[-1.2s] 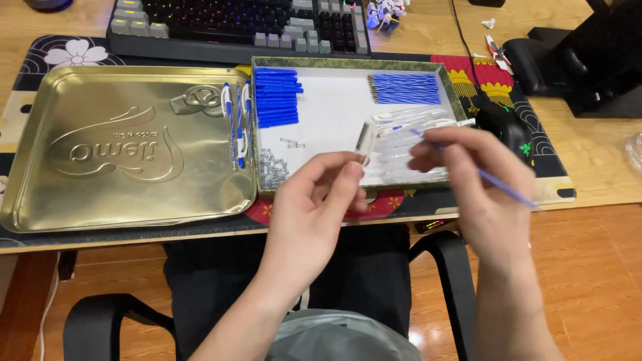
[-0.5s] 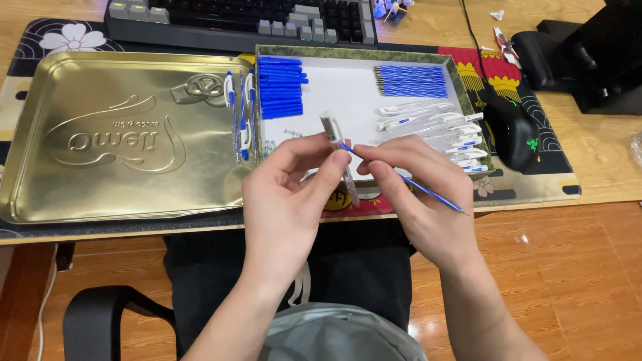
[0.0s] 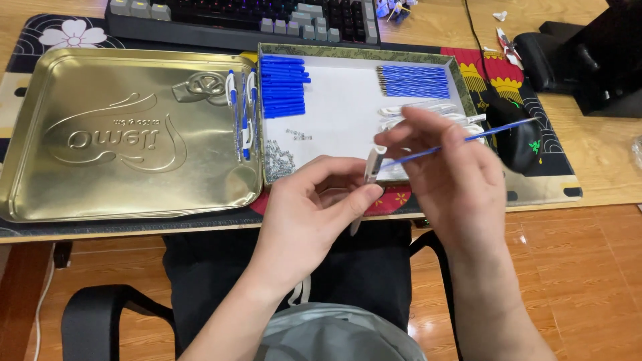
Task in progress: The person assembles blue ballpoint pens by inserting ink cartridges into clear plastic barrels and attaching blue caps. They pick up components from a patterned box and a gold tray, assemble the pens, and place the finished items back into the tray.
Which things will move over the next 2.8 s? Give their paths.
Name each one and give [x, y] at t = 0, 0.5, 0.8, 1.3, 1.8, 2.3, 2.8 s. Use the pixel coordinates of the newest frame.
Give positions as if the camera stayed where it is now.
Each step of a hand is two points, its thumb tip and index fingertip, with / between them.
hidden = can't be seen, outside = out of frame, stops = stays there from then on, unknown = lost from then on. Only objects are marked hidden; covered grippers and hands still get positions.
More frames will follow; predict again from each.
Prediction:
clear pen barrel with white clip: [366, 186] [364, 182] [364, 186] [359, 175] [420, 110] stops
blue ink cartridge: [456, 142] [464, 155] [423, 170] [422, 201] [446, 95] stops
left hand: [377, 192]/[371, 170] [370, 197]/[360, 183] [370, 200]/[371, 163] [332, 179]/[322, 141] [286, 156]/[298, 140] [177, 109]/[187, 89] [197, 109]/[187, 106]
right hand: [450, 132]/[408, 115] [411, 152]/[397, 151] [373, 179]/[367, 158] [389, 187]/[383, 168] [440, 111]/[432, 107] [427, 108]/[426, 108] [426, 102]/[430, 104]

